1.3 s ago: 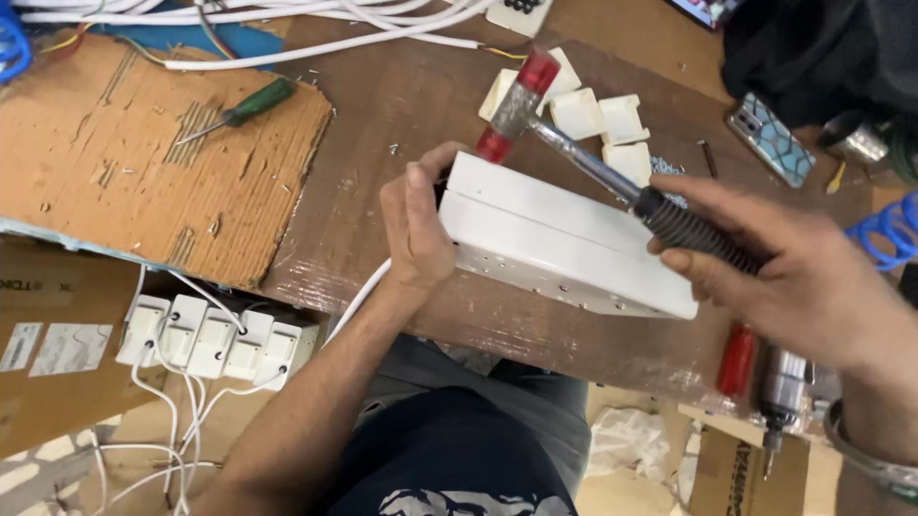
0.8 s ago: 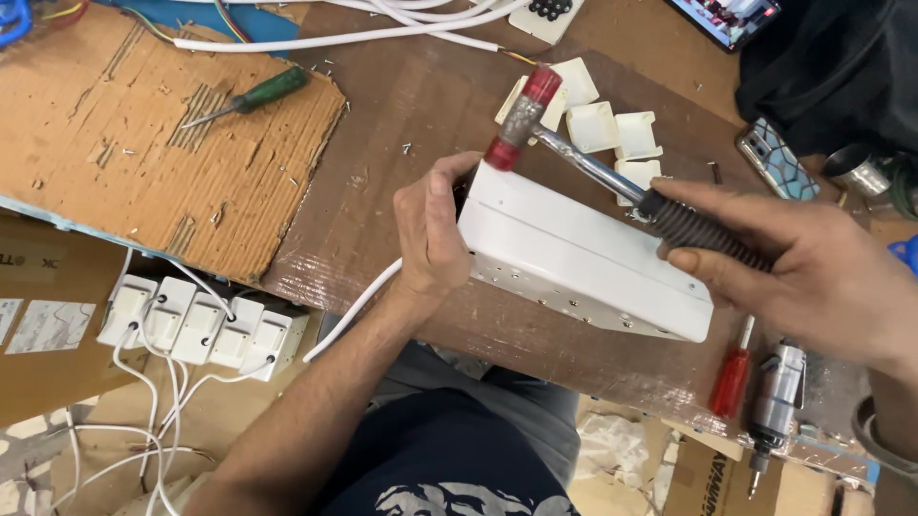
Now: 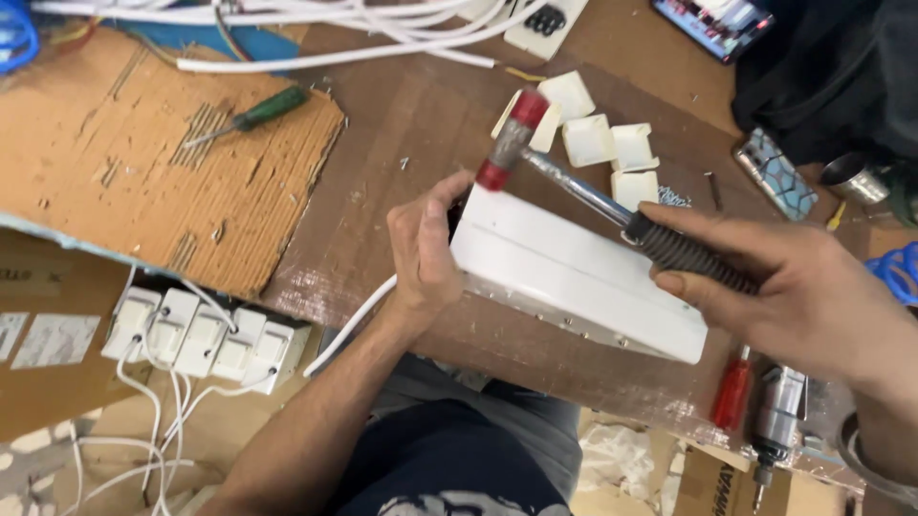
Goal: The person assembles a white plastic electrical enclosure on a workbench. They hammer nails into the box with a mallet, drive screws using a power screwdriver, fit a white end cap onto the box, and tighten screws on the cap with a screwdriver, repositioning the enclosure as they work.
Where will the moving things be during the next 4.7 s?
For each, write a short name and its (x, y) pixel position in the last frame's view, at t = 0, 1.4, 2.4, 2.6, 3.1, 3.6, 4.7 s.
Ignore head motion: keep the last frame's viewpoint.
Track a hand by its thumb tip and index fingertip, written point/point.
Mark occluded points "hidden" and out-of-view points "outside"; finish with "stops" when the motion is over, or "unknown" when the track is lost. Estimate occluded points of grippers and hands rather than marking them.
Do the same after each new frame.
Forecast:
white plastic enclosure box: (578, 275) (578, 281) (577, 287) (584, 285) (598, 292) (592, 291) (586, 294)
red-tipped mallet with black grip: (625, 219) (641, 243) (716, 375) stops
left hand: (439, 207)/(477, 177) (438, 215)/(475, 186) (444, 214)/(489, 197) (440, 220)/(487, 200) (454, 226)/(495, 201) (467, 216)/(497, 194) (269, 125)/(261, 92)
right hand: (673, 294)/(648, 224) (693, 318)/(664, 253) (642, 329)/(652, 256) (562, 310)/(602, 227) (479, 302)/(524, 215) (509, 305)/(551, 229) (522, 319)/(589, 240)

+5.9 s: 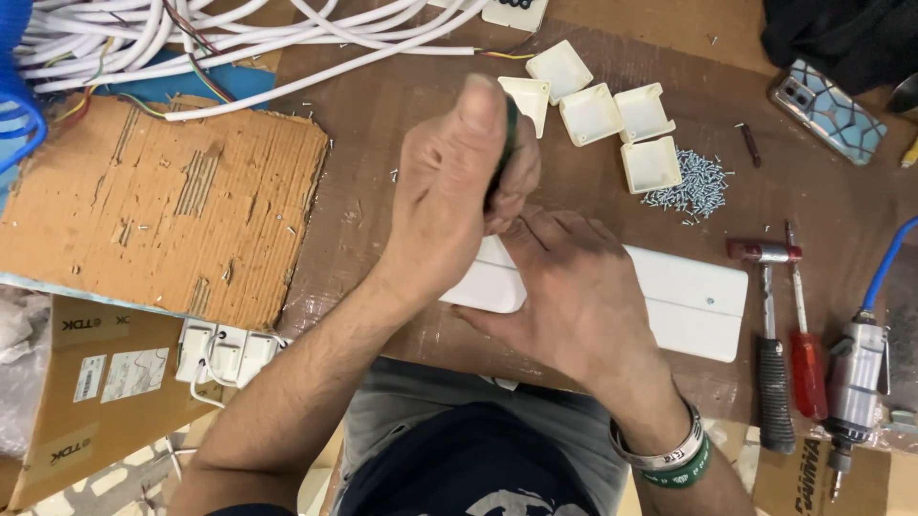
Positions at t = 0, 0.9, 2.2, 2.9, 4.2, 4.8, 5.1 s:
white plastic enclosure box: (591, 291) (599, 289) (589, 290) (588, 290) (603, 284) (577, 295) (576, 322)
green-handled screwdriver: (499, 165) (457, 198) (406, 215) (462, 171) (494, 223) (433, 335) (323, 170)
left hand: (480, 107)/(502, 193) (469, 201)/(489, 230) (376, 203)/(443, 236) (474, 164)/(499, 216) (530, 253)/(528, 188) (440, 465)/(455, 369) (226, 197)/(334, 191)
right hand: (459, 308)/(500, 222) (475, 301)/(502, 227) (462, 311)/(493, 206) (454, 304)/(496, 233) (484, 289)/(501, 226) (470, 314)/(481, 212) (445, 332)/(479, 237)

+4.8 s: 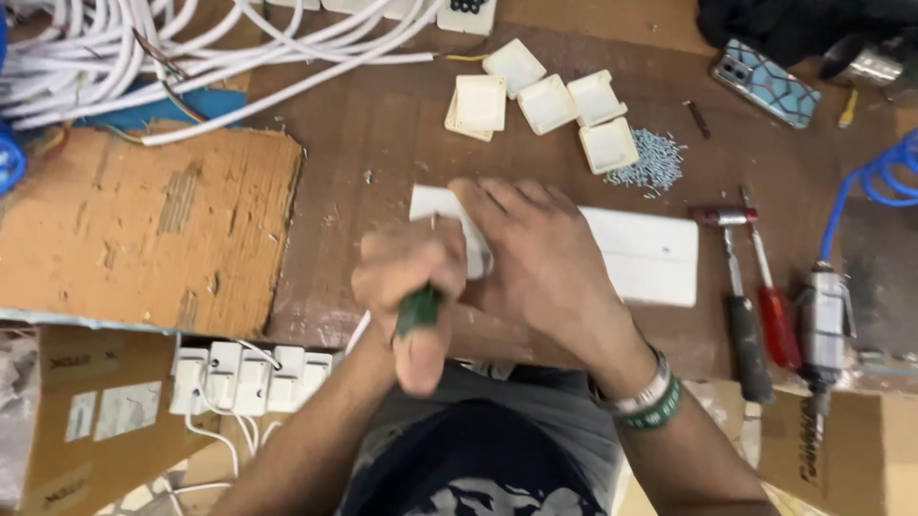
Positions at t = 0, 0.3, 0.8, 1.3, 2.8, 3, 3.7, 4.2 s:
white plastic enclosure box: (554, 248) (554, 270) (558, 261) (554, 249) (564, 260) (559, 256) (526, 243) (525, 237)
green-handled screwdriver: (422, 291) (310, 142) (367, 119) (334, 107) stops
left hand: (427, 360)/(442, 308) (224, 131)/(317, 137) (386, 105)/(365, 109) (449, 232)/(441, 171) (426, 234)/(464, 196) (419, 237)/(457, 193) (408, 224)/(428, 186) (408, 217)/(429, 183)
right hand: (457, 279)/(457, 178) (434, 295)/(457, 200) (449, 283)/(464, 192) (451, 274)/(469, 186) (661, 199)/(667, 193) (681, 176)/(691, 168) (462, 224)/(445, 220) (468, 225)/(433, 212)

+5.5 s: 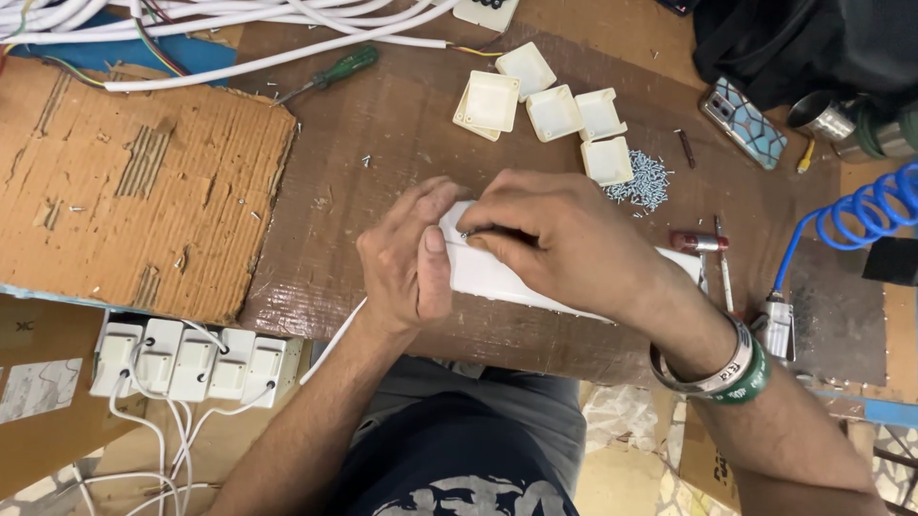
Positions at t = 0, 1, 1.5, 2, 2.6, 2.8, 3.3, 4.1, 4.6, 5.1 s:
right hand: (481, 242)/(461, 234) (483, 238)/(463, 233) (480, 239)/(465, 226) (482, 228)/(474, 218) (488, 235)/(470, 226) (485, 236)/(467, 226) (475, 235)/(464, 224) (477, 243)/(460, 205) (482, 233)/(473, 220) (483, 236)/(468, 225)

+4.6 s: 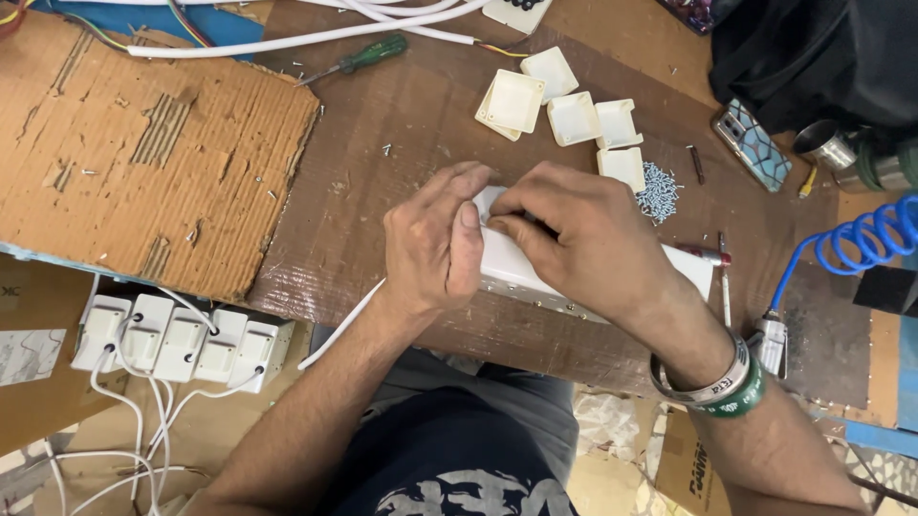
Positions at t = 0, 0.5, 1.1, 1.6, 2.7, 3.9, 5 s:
white plastic enclosure box: (587, 261) (595, 264) (594, 289) (578, 278) (574, 264) (573, 259) (569, 258)
silver pneumatic screwdriver: (770, 351) (770, 351) (804, 394) (763, 388) (709, 120) (685, 130) (655, 112)
left hand: (475, 207)/(493, 179) (477, 211)/(494, 176) (487, 240)/(509, 204) (480, 214)/(500, 193) (464, 204)/(488, 183) (462, 198)/(485, 178) (454, 197)/(484, 181)
right hand: (509, 227)/(502, 213) (510, 229)/(496, 217) (754, 335)/(778, 333) (741, 386)/(774, 393) (589, 127)/(588, 83) (589, 187)/(560, 129) (526, 172)/(533, 111)

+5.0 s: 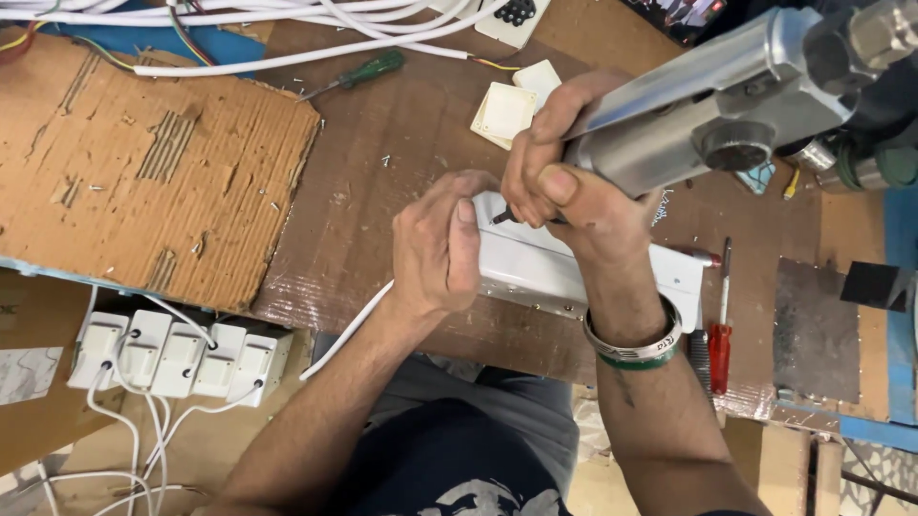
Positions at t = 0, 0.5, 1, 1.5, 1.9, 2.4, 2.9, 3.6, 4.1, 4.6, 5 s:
white plastic enclosure box: (581, 262) (584, 261) (590, 264) (591, 266) (588, 263) (589, 263) (590, 266) (578, 281) (561, 279) stops
silver pneumatic screwdriver: (681, 126) (683, 155) (683, 152) (675, 153) (705, 155) (681, 149) (670, 142) outside outside outside outside
left hand: (470, 207)/(496, 192) (468, 205)/(496, 189) (473, 207)/(496, 185) (475, 209)/(498, 185) (475, 207)/(502, 190) (478, 208)/(502, 191) (476, 210)/(501, 190) (636, 324)/(640, 262) (664, 315)/(666, 293) (662, 314)/(670, 291) (667, 320)/(666, 291)
right hand: (546, 182)/(551, 125) (547, 202)/(571, 174) (536, 215)/(564, 160) (533, 208)/(551, 140) (569, 192)/(586, 133) (541, 198)/(575, 151) (534, 194)/(563, 139) outside (861, 269)/(866, 234) (859, 271)/(861, 229) (827, 350)/(820, 304)

